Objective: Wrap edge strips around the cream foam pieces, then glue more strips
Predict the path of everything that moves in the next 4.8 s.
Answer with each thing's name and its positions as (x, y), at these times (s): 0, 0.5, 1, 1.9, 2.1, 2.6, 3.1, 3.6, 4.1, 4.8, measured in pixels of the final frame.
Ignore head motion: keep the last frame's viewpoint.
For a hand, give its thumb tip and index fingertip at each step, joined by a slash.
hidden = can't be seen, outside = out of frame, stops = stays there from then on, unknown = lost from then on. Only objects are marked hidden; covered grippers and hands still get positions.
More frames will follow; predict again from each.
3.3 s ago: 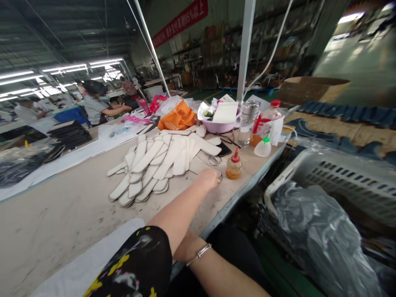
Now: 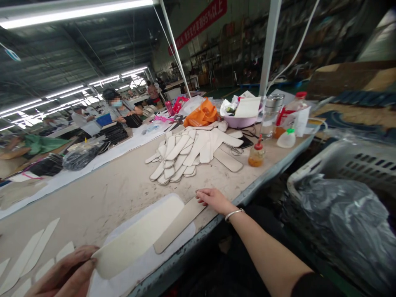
cream foam piece: hidden (166, 221) (178, 221) (182, 220) (182, 219) (179, 221) (179, 220) (180, 220) (179, 221) (174, 222)
right hand: (198, 193)/(195, 196) (200, 193)/(199, 192) (205, 198)/(203, 194) stops

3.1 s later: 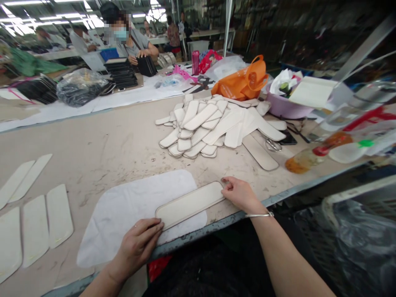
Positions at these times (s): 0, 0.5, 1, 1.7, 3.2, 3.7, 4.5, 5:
cream foam piece: (190, 204) (191, 204) (190, 205) (184, 204) (182, 207) (192, 203) stops
left hand: (157, 233)/(165, 226) (157, 217)/(160, 210) (159, 219)/(162, 212) (205, 216)/(208, 207) (205, 215)/(204, 198) (169, 240)/(171, 215) (169, 237)/(172, 216) (177, 217)/(171, 201)
right hand: (226, 190)/(221, 181) (226, 190)/(222, 182) (226, 191)/(221, 182) (224, 191)/(221, 185) (220, 194)/(217, 190) (215, 194)/(212, 184) (215, 195)/(216, 182) unknown

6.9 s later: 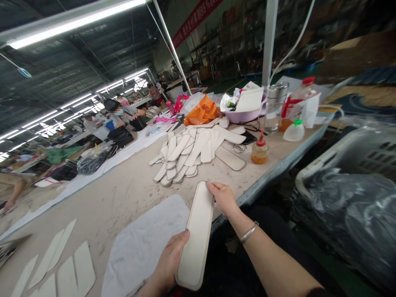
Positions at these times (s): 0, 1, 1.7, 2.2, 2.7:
beige rounded backing strip: (197, 235) (186, 218) (184, 216) (189, 216) (193, 216)
cream foam piece: (197, 233) (193, 216) (192, 214) (196, 213) (199, 212)
left hand: (189, 231)/(193, 237) (189, 225)/(192, 222) (187, 225)/(192, 223) unknown
right hand: (207, 184)/(206, 191) (199, 216)/(199, 217) (199, 216)/(199, 216) unknown

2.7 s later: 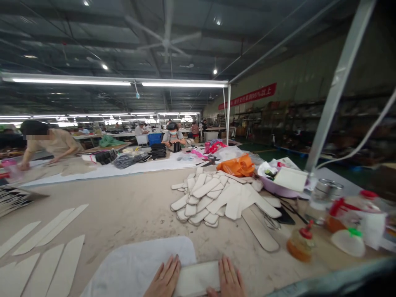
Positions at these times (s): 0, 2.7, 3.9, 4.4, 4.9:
cream foam piece: (199, 278) (205, 190) stops
beige rounded backing strip: (260, 230) (208, 285) (190, 292) (198, 281) (194, 292)
cream foam piece: (67, 266) (63, 271) (161, 280) (165, 284) (181, 284)
left hand: (177, 295)/(181, 266) outside (139, 276)/(140, 268) (153, 279)/(155, 270) unknown
right hand: (209, 285)/(214, 262) (206, 296)/(204, 272) (213, 265)/(206, 265) (212, 275)/(209, 280) (228, 269)/(226, 276)

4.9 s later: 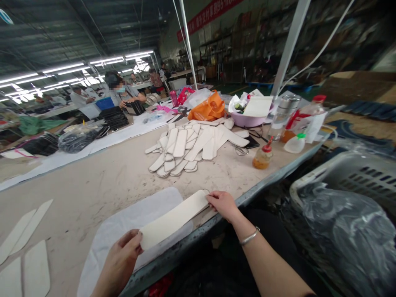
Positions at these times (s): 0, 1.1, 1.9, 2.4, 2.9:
cream foam piece: (174, 219) (185, 213) (183, 215) stops

